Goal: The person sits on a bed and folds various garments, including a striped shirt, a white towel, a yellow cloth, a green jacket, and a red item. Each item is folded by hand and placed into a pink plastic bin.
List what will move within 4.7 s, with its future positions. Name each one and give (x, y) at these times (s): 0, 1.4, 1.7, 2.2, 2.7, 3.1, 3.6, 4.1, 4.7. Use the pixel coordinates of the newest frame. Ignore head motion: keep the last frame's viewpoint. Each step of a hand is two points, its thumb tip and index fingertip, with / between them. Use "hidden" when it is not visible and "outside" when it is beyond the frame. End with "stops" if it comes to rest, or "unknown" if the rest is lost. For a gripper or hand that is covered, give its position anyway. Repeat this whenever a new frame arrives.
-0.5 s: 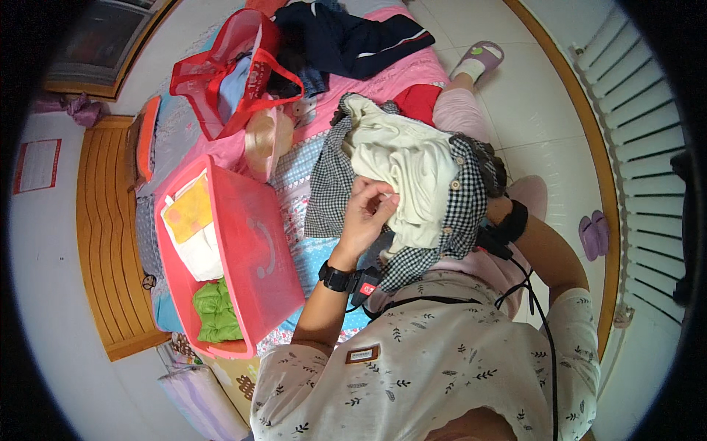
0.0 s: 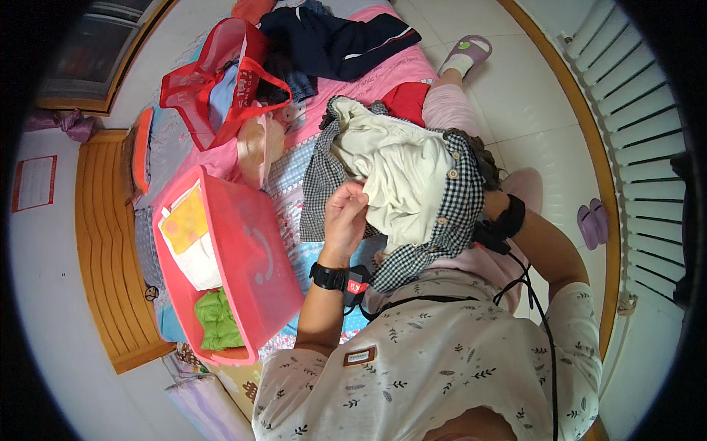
left hand: (365, 193)/(366, 193) (370, 180)/(368, 158) (376, 181)/(375, 161) (384, 184)/(377, 166) (401, 193)/(408, 178) (405, 189)/(384, 151) (400, 189)/(380, 148) (390, 183)/(380, 159) (403, 200)/(409, 188)
right hand: (417, 195)/(405, 172) (405, 198)/(394, 174) (412, 198)/(401, 174) (408, 199)/(397, 176) (415, 197)/(405, 175) (429, 198)/(418, 175) (433, 196)/(423, 175) (435, 194)/(425, 173) (424, 195)/(415, 172)

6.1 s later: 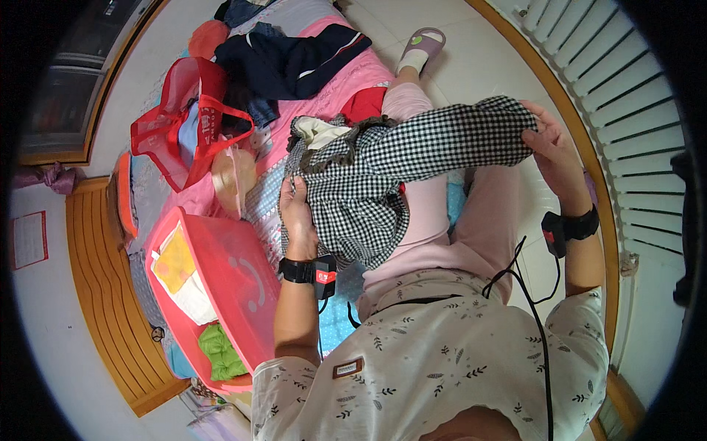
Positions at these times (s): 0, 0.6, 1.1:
black-and-white checkered shirt with cream lining: (359, 182) (374, 179) (371, 182)
left hand: (296, 176)/(301, 169) (308, 190)/(312, 181) (300, 192)/(305, 180)
right hand: (521, 134)/(514, 102) (542, 158)/(533, 127) (578, 162)/(574, 141)

